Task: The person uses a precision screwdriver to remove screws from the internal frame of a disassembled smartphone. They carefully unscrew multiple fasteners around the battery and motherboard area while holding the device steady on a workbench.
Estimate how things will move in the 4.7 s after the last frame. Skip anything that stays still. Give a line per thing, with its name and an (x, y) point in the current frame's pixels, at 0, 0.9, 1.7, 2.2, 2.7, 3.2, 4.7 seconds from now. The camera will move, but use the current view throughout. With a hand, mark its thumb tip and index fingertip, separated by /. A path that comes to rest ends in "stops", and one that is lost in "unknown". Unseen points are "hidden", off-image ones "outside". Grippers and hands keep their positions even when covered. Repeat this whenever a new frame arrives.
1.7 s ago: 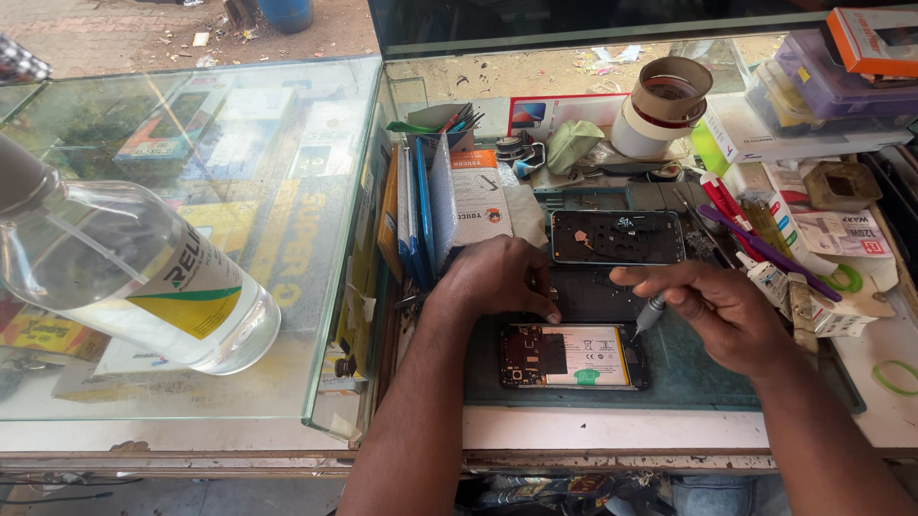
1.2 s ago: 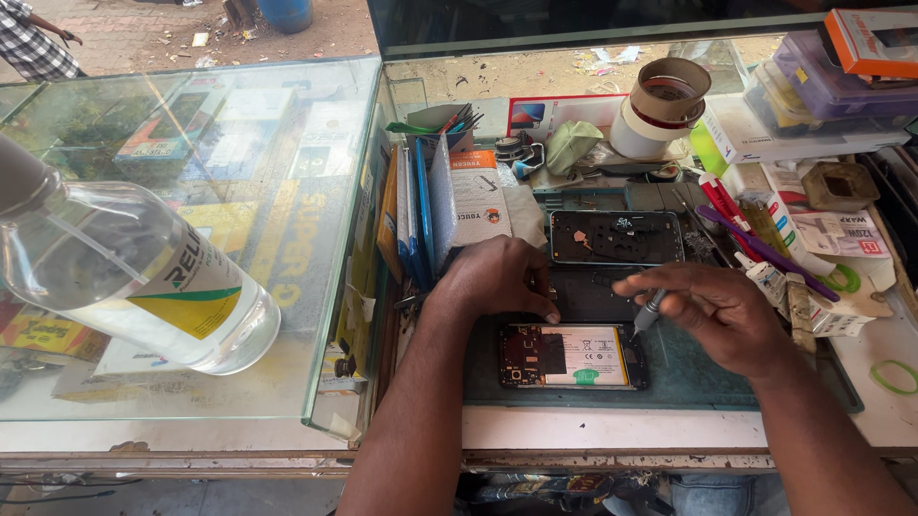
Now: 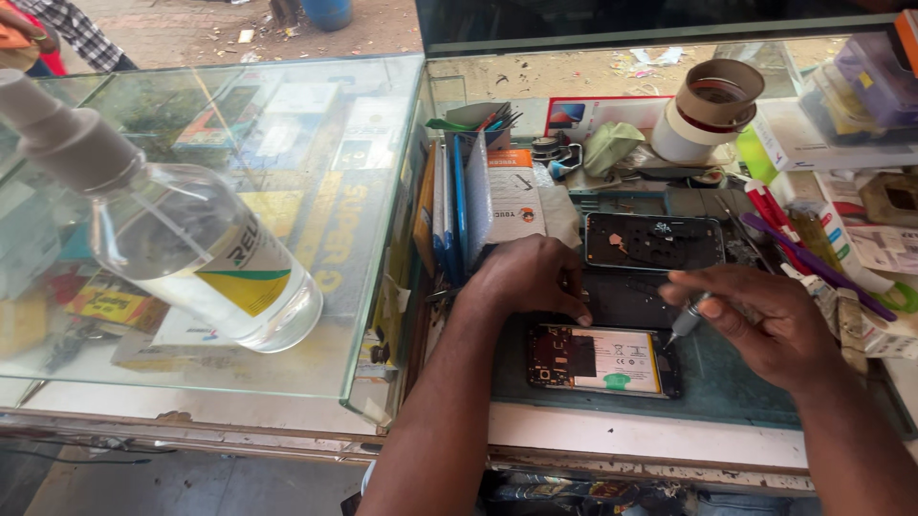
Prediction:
gray precision screwdriver: (687, 318) (688, 321) (678, 302) (681, 302) (690, 274) (685, 279) (688, 317)
right hand: (703, 314)/(683, 278) (696, 314)/(680, 280) (688, 313)/(675, 254) (688, 311)/(672, 257) (688, 281)/(691, 229) (672, 296)/(665, 278) (670, 345)/(667, 329)

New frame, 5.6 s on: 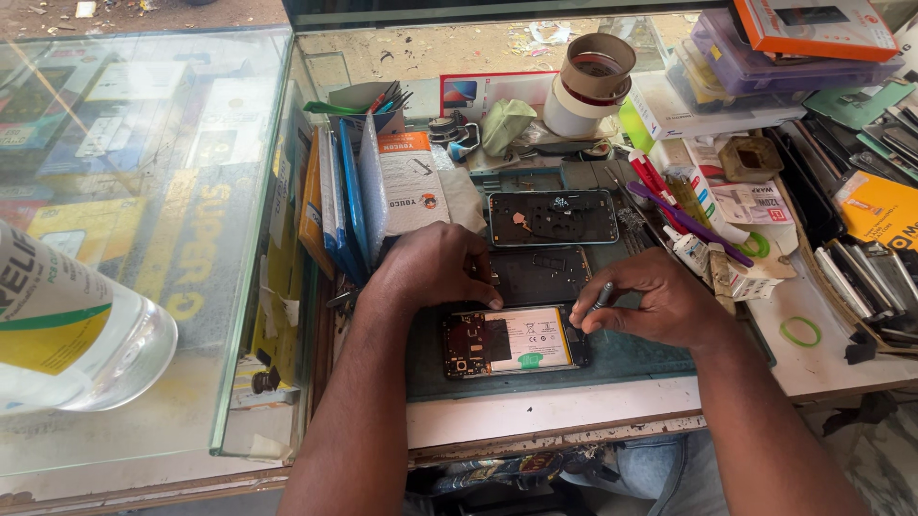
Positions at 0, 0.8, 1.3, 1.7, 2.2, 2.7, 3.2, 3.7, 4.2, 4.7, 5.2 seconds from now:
gray precision screwdriver: (602, 298) (600, 314) (609, 298) (610, 304) (590, 306) (598, 317) stops
right hand: (588, 330)/(583, 316) (591, 348)/(583, 326) (588, 346)/(604, 306) (586, 352)/(609, 308) (591, 325)/(569, 297) (613, 309)/(590, 298) (615, 309)/(595, 297) (617, 314)/(595, 293) (614, 316)/(588, 294) (605, 308)/(587, 284) (606, 306)/(590, 279)

